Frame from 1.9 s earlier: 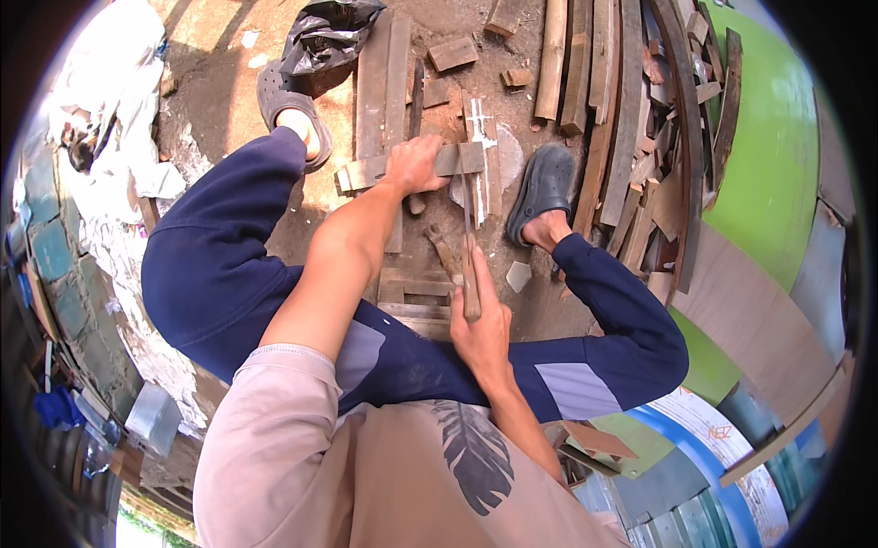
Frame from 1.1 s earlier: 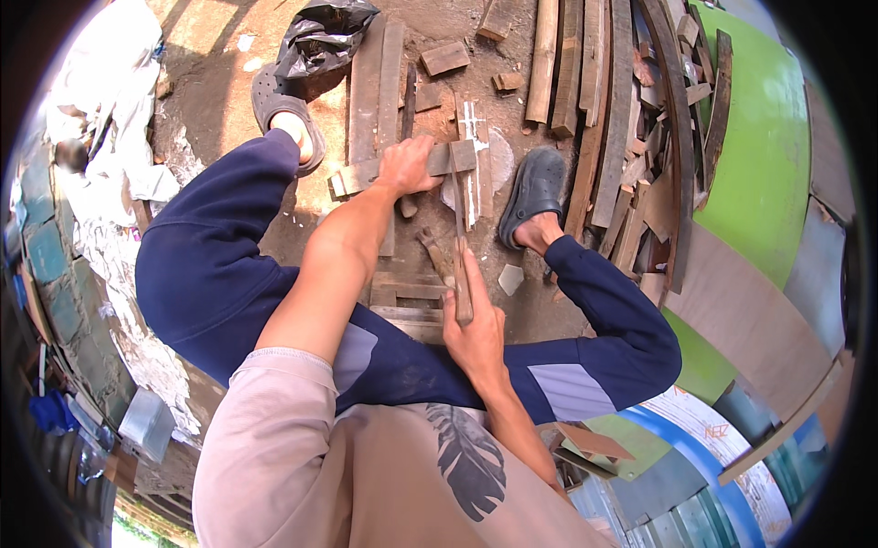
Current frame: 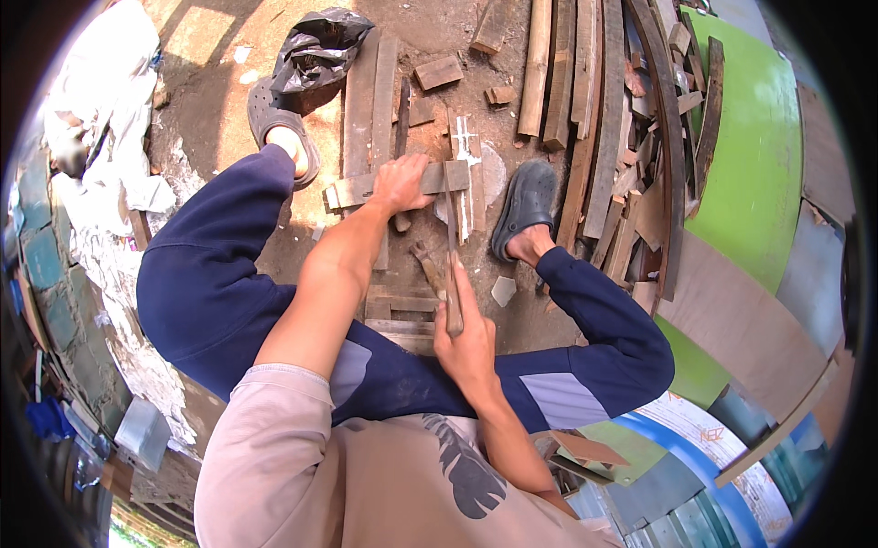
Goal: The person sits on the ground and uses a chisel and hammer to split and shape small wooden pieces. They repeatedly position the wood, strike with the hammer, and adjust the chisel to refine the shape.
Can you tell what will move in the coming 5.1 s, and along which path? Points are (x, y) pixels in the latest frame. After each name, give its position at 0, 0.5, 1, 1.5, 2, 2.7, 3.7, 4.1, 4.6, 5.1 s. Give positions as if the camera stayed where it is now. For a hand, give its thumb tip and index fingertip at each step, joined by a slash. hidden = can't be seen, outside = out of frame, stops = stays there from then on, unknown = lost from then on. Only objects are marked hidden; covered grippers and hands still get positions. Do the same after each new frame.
short wooden plank: (398, 184) (397, 187) (396, 184) (396, 183) (395, 183) (395, 181) (410, 149) (494, 268) (482, 294) (450, 285)
hand saw with wooden handle: (451, 253) (449, 225) (454, 255) (458, 266) (461, 244) (465, 268) (603, 258) (642, 263) (600, 243) (575, 219)
left hand: (429, 197)/(422, 164) (428, 201)/(424, 167) (432, 190)/(419, 160) (431, 191)/(419, 161) (429, 190)/(416, 160) (430, 186)/(416, 155) (452, 167)/(485, 142) (523, 291)/(565, 174) (547, 301)/(528, 190) (517, 295)/(487, 188)
right hand: (445, 305)/(466, 254) (444, 276)/(465, 227) (449, 312)/(466, 264) (457, 331)/(472, 279) (462, 300)/(472, 252) (470, 321)/(481, 276) (582, 327)/(592, 301) (617, 328)/(630, 266) (581, 310)/(585, 260) (565, 293)/(581, 245)

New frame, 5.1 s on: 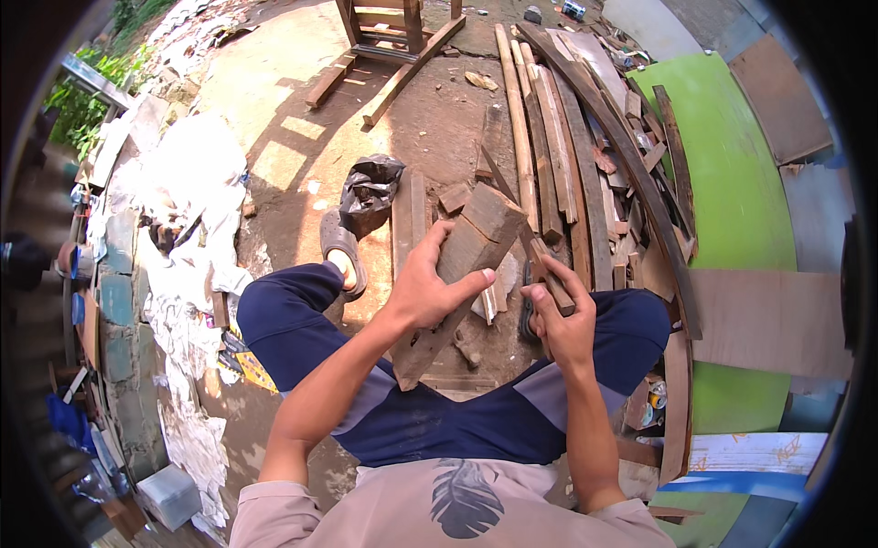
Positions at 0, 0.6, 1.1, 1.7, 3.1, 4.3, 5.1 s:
short wooden plank: (453, 284) (409, 290) (433, 278) (439, 248) (434, 290) (443, 288) (443, 287)
hand saw with wooden handle: (528, 240) (507, 263) (553, 252) (558, 267) (493, 302) (468, 283) (470, 274)
left hand: (489, 275)/(467, 229) (447, 286)/(444, 248) (453, 264)/(461, 241) (469, 250)/(494, 222) (461, 294)/(454, 265) (455, 295)/(445, 271) (455, 293)/(444, 273)
right hand: (536, 288)/(545, 261) (550, 348)/(558, 304) (574, 324)/(583, 292) (569, 315)/(578, 290) (507, 347)/(519, 324) (468, 322)/(482, 296) (469, 312)/(481, 289)

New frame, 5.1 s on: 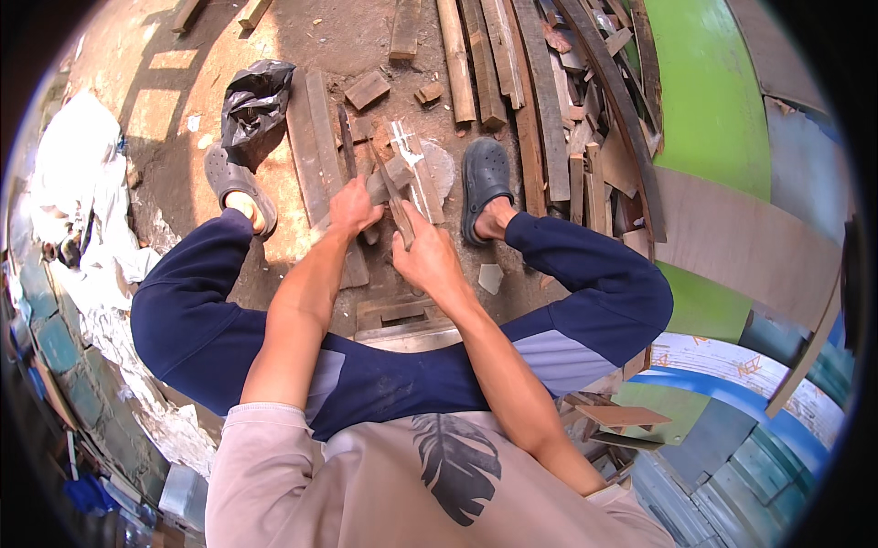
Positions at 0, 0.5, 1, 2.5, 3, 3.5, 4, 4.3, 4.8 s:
short wooden plank: (364, 200) (365, 196) (358, 193) (560, 245) (581, 274) (559, 268) (524, 262) (492, 205) (429, 186)
hand saw with wooden handle: (392, 196) (396, 200) (473, 322) (612, 305) (601, 298) (591, 292) (582, 287) (580, 288) (536, 218)
left hand: (380, 205)/(362, 183) (377, 204)/(360, 183) (380, 203)/(359, 179) (612, 167)/(604, 191) (629, 212)/(617, 219) (615, 224)/(592, 185) (574, 205)/(547, 170) (534, 135)/(494, 114) (426, 95)/(406, 97)
right hand: (400, 246)/(411, 211) (398, 252)/(411, 216) (478, 378)/(499, 327) (569, 265)/(585, 235) (585, 276)/(590, 253) (563, 265)/(567, 246) (538, 278)/(543, 266) (533, 274)/(537, 261) (470, 246)/(480, 221)

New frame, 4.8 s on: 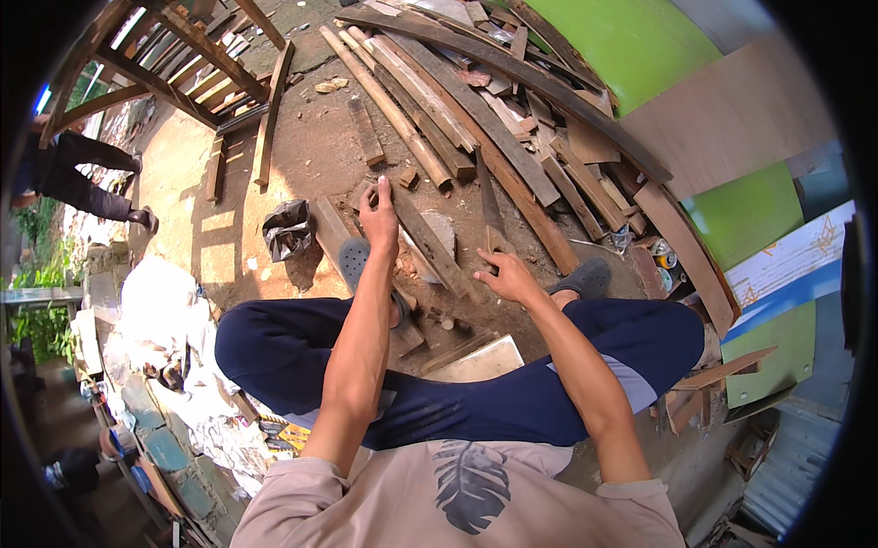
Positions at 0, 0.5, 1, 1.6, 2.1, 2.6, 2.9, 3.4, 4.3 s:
short wooden plank: (425, 242) (390, 262) (392, 256) (333, 289) (386, 309) (374, 301) (369, 286) (419, 279) (409, 276)
hand saw with wooden handle: (491, 219) (501, 239) (499, 247) (490, 225) stops
machete with wooden handle: (369, 256) (369, 256) (369, 256) (369, 256) (380, 260) (370, 257) (373, 224) (396, 128) (391, 181)
left hand: (382, 179)/(380, 187) (328, 210)/(344, 211) (324, 212)/(336, 210) (304, 260)/(308, 255) (340, 286)/(356, 280) (313, 269)/(339, 263) (319, 243)/(346, 261) (382, 214)/(421, 219) (432, 285)/(371, 243)
right hand: (478, 274)/(480, 252) (501, 299)/(498, 278) (511, 288)/(501, 273) (428, 281)/(432, 275) (407, 306)/(416, 289) (387, 289)/(396, 294) (399, 254)/(412, 252) (418, 248)/(420, 209) (385, 258)/(391, 245)

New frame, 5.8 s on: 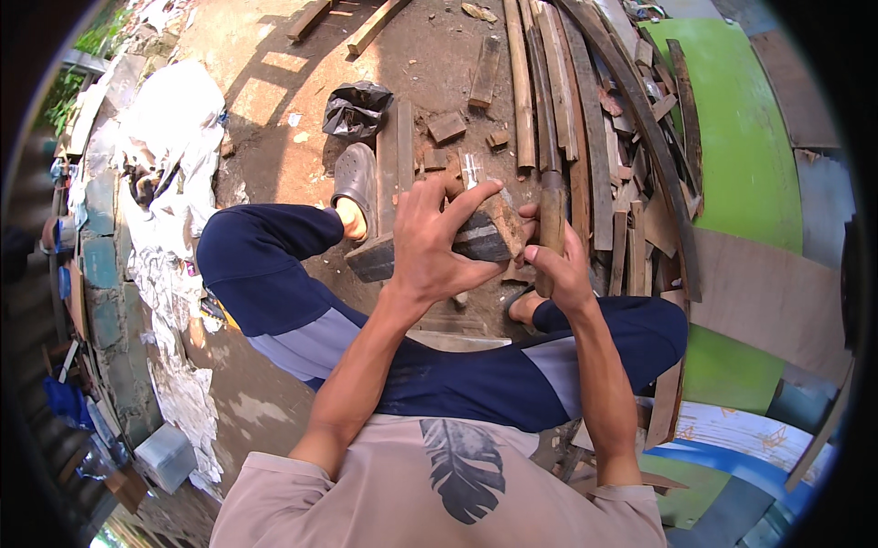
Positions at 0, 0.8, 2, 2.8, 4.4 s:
short wooden plank: (439, 244) (470, 237) (500, 246) (495, 233) (400, 159)
machete with wooden handle: (547, 158) (548, 164) (528, 175) (569, 154) (540, 206)
left hand: (497, 255)/(494, 186) (510, 260)/(498, 186) (519, 295)/(495, 181) (498, 273)/(468, 183) (439, 174)/(403, 119)
right hand: (526, 250)/(522, 210) (523, 262)/(520, 213) (504, 288)/(502, 226) (537, 253)/(548, 204) (575, 291)/(586, 270)

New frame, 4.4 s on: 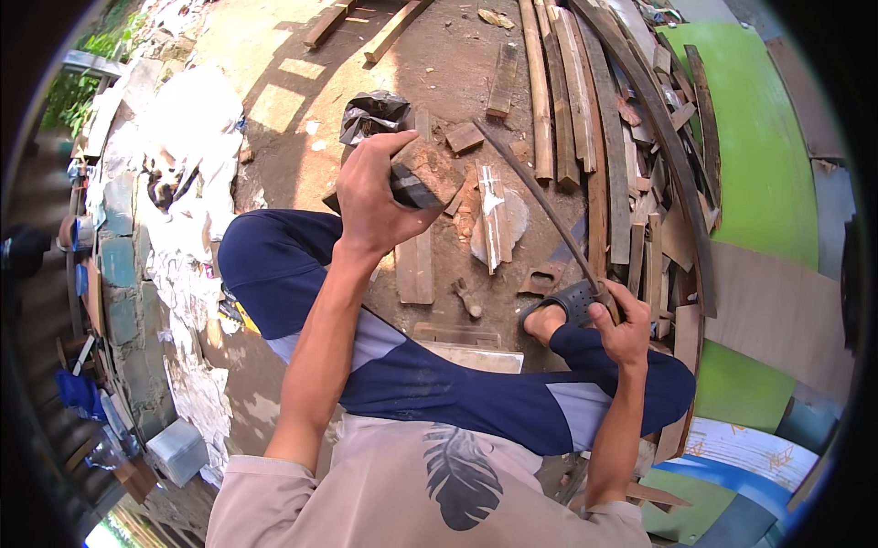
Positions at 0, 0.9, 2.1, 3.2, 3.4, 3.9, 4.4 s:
short wooden plank: (405, 178) (414, 188) (456, 203) (446, 219) (455, 220) stops
machete with wooden handle: (553, 216) (576, 186) (496, 201) (468, 209) (466, 208) (477, 234) (469, 226)
left hand: (450, 185)/(412, 132) (411, 181)/(412, 124) (469, 222)/(446, 180) (456, 224)/(449, 197) (435, 177)/(423, 160) (539, 172)/(547, 127) unknown
right hand: (586, 305)/(598, 283) (596, 274)/(595, 270) (499, 272)/(511, 264) (470, 269)/(473, 270) (469, 269)/(477, 268) (469, 277)/(475, 272) (465, 274)/(470, 265)

